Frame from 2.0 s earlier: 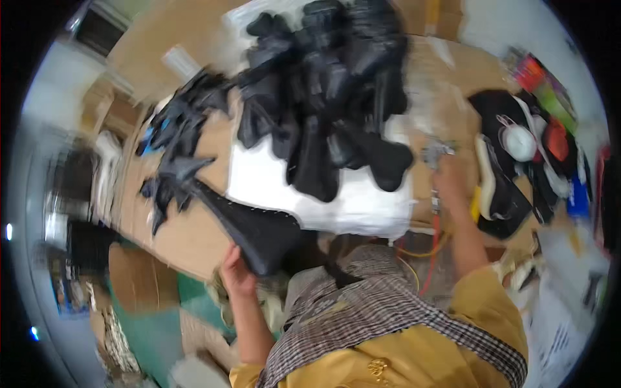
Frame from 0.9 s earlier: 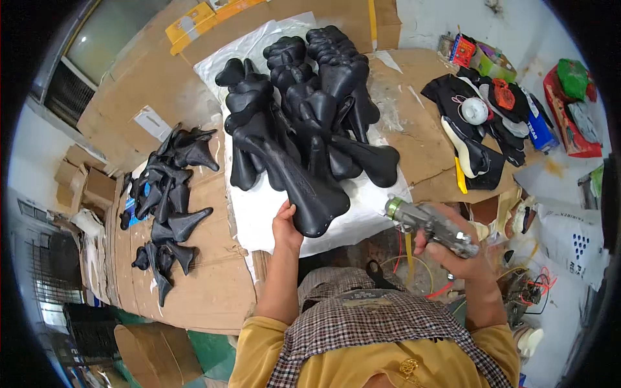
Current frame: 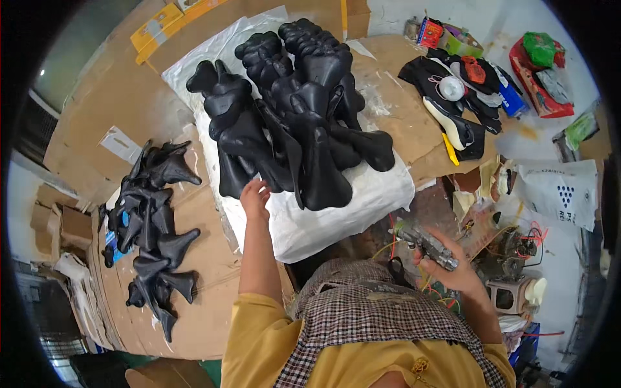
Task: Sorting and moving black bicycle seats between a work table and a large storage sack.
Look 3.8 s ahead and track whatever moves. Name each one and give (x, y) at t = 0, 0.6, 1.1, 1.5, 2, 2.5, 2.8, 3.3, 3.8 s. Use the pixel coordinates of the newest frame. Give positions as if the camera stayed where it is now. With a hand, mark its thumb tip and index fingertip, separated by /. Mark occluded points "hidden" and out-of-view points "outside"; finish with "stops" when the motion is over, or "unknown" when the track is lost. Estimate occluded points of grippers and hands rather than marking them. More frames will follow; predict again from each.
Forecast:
metal spray gun: (425, 244) (402, 241) (367, 224) (347, 236) (361, 252) (406, 245) (419, 261) (430, 273) (439, 259)
black bicycle seat: hidden (259, 151) (208, 171) (225, 218) (219, 218) (176, 209) hidden hidden hidden
black bicycle seat: (322, 179) (322, 179) (322, 179) (322, 179) (322, 179) (322, 179) (322, 179) (329, 188) (319, 192)
left hand: (258, 181)/(258, 179) (259, 143)/(266, 143) (187, 188)/(188, 186) (210, 230)/(211, 230) (205, 231)/(205, 233) (182, 220)/(189, 218) (313, 204)/(306, 197) (312, 193)/(311, 185) (303, 198)/(305, 189)
right hand: (423, 263)/(423, 229) (397, 257)/(400, 227) (371, 248)/(357, 213) (350, 262)/(333, 227) (365, 277)/(352, 239) (402, 272)/(403, 230) (412, 281)/(416, 245) (425, 290)/(432, 257) (429, 281)/(440, 240)

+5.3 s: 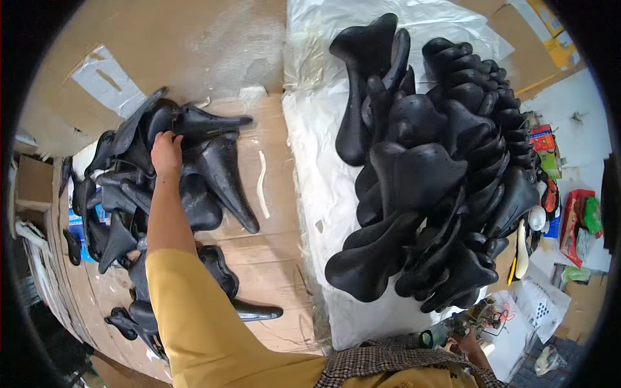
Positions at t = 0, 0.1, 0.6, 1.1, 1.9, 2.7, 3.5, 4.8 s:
metal spray gun: (448, 330) (451, 327) (448, 327) (439, 333) (474, 356) (501, 360) (515, 365) (485, 370)
black bicycle seat: (488, 271) (488, 271) (488, 271) (488, 271) (488, 271) (470, 252) (443, 314) hidden
black bicycle seat: hidden hidden hidden hidden (471, 280) (471, 280) (471, 280) (469, 255)
left hand: (177, 138)/(171, 139) (156, 147)/(152, 149) (177, 123)/(174, 126) (152, 213)/(141, 218) (425, 287)/(427, 277) (469, 259)/(466, 253) (437, 319)/(441, 309) (465, 283)/(447, 265)
right hand: (450, 336)/(456, 326) (449, 335)/(454, 323) (449, 333)/(454, 319) (438, 343)/(445, 328) (468, 365)/(474, 348) (496, 368)/(504, 352) (508, 378)/(517, 357) (477, 378)/(489, 360)

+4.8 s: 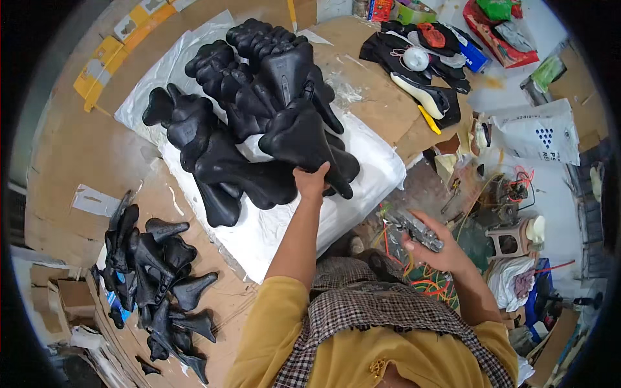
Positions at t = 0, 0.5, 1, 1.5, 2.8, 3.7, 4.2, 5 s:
metal spray gun: (414, 229) (452, 238) (466, 240) (438, 238) (466, 237) (446, 244) (440, 227) (426, 201)
black bicycle seat: (301, 141) (297, 144) (295, 151) (157, 214) hidden hidden hidden hidden
black bicycle seat: hidden hidden hidden (288, 177) (288, 196) (148, 220) hidden hidden
black bicycle seat: (289, 70) (289, 70) (289, 70) (289, 70) (289, 70) (289, 70) (284, 73) (272, 59)
left hand: (326, 163)/(303, 163) (287, 155)/(282, 161) (286, 164)/(278, 168) (259, 184)/(266, 164) (278, 216)/(275, 198) (175, 241)/(176, 233) (290, 111)/(283, 110) (224, 54)/(227, 62)
right hand: (410, 247)/(408, 213) (451, 256)/(447, 221) (464, 261)/(462, 222) (436, 260)/(430, 224) (462, 260)/(458, 227) (445, 264)/(441, 230) (437, 246)/(435, 216) (425, 216)/(419, 190)

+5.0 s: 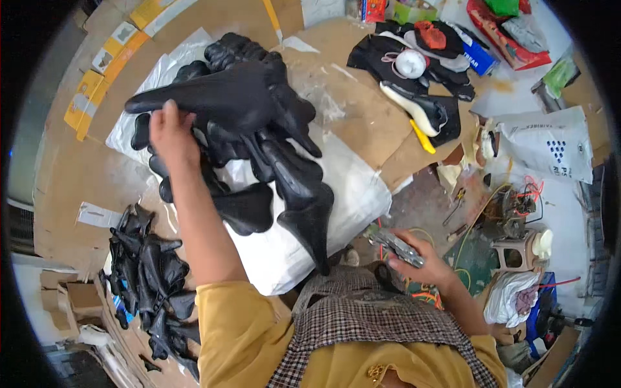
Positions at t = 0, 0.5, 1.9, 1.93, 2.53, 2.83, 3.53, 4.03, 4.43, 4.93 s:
metal spray gun: (396, 247) (367, 258) (404, 289) (403, 291) (431, 297) (444, 295) (436, 263) (408, 247) (420, 269) (425, 282)
black bicycle seat: (223, 97) (259, 274) (160, 277) (160, 277) hidden hidden hidden hidden hidden hidden
black bicycle seat: (310, 223) (310, 223) (310, 223) (310, 223) (286, 176) (313, 164) (89, 150) (137, 220) stops
black bicycle seat: hidden hidden hidden hidden hidden hidden hidden (205, 144) (273, 198) (252, 214)
left hand: (172, 103)/(177, 109) (225, 266)/(229, 258) (235, 248)/(229, 238) (252, 237)/(246, 225) (257, 178)/(251, 172) (288, 161)/(283, 155) (199, 145)/(203, 149) (199, 162)/(202, 150) (258, 219)/(251, 210) (248, 240)/(244, 222)
right hand: (392, 265)/(391, 234) (365, 280)/(363, 246) (397, 311)/(400, 270) (396, 311)/(399, 272) (424, 317)/(430, 285) (433, 314)/(440, 281) (426, 278)/(431, 250) (402, 266)/(403, 232) (412, 295)/(409, 252) (420, 301)/(423, 266)

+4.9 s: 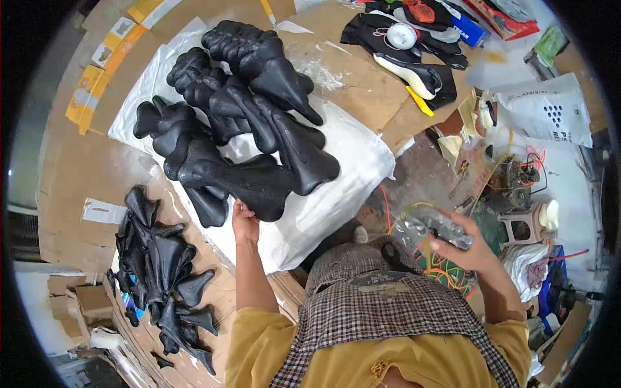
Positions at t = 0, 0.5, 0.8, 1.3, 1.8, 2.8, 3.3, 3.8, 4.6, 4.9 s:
metal spray gun: (437, 227) (462, 234) (469, 213) (450, 206) (449, 172) (429, 161) (429, 175) (402, 128) (431, 127) (423, 135)
black bicycle seat: (307, 158) (301, 156) (302, 160) (262, 191) (283, 144) hidden hidden hidden hidden hidden
black bicycle seat: (283, 84) (283, 84) (283, 84) (283, 84) (283, 84) (283, 84) (274, 90) (209, 143) (259, 116) (266, 110)
left hand: (252, 213)/(246, 196) (284, 168)/(286, 169) (285, 168)/(286, 170) (250, 211)/(253, 192) (265, 157)/(269, 142) (151, 210)/(141, 210) (244, 99)/(242, 87) (181, 179)/(175, 167) (243, 124)/(235, 119) (252, 119)/(244, 117)
right hand: (434, 247)/(432, 210) (456, 256)/(454, 218) (468, 242)/(460, 198) (447, 228)/(444, 193) (445, 196)/(443, 157) (425, 176)/(422, 150) (426, 192)/(424, 165) (402, 151)/(392, 121) (429, 148)/(424, 117) (422, 154)/(416, 126)

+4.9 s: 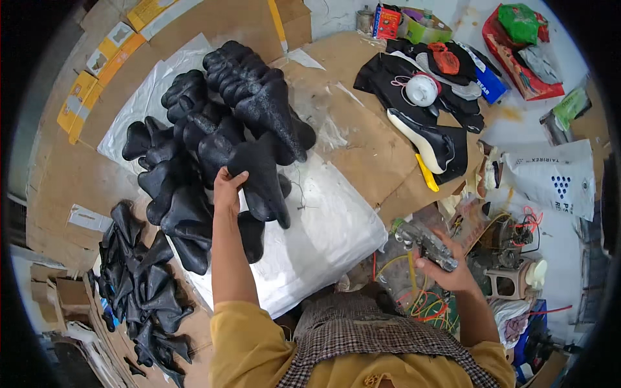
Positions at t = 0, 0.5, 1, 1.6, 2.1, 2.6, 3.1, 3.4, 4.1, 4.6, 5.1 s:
metal spray gun: (425, 243) (411, 259) (371, 281) (368, 297) (337, 293) (326, 318) (348, 318) (374, 309) (371, 299) (374, 300) (405, 328)
black bicycle seat: (259, 175) (252, 143) (78, 265) hidden hidden hidden hidden hidden hidden hidden hidden
black bicycle seat: (247, 236) (247, 236) (247, 236) (224, 245) (203, 305) hidden hidden hidden hidden hidden hidden
black bicycle seat: hidden hidden hidden hidden hidden (224, 291) (194, 234) (293, 268) (267, 274) stops
black bicycle seat: hidden hidden hidden hidden hidden (160, 187) (160, 187) (160, 187) (162, 189) (180, 206) (233, 259)
left hand: (245, 174)/(237, 169) (249, 138)/(243, 124) (91, 294)/(95, 288) (241, 247)/(236, 243) (197, 306)/(192, 297) (193, 298)/(189, 296) (208, 267)/(196, 262) (269, 280)/(268, 268) (195, 195)/(188, 191) (181, 223)/(179, 224) (226, 272)/(224, 273)
right hand: (419, 265)/(421, 231) (406, 278)/(407, 245) (373, 301)/(363, 268) (371, 319)/(362, 281) (341, 322)/(326, 277) (332, 338)/(321, 304) (348, 340)/(343, 305) (371, 332)/(372, 292) (372, 320)/(365, 284) (376, 327)/(364, 285) (408, 353)/(398, 310)

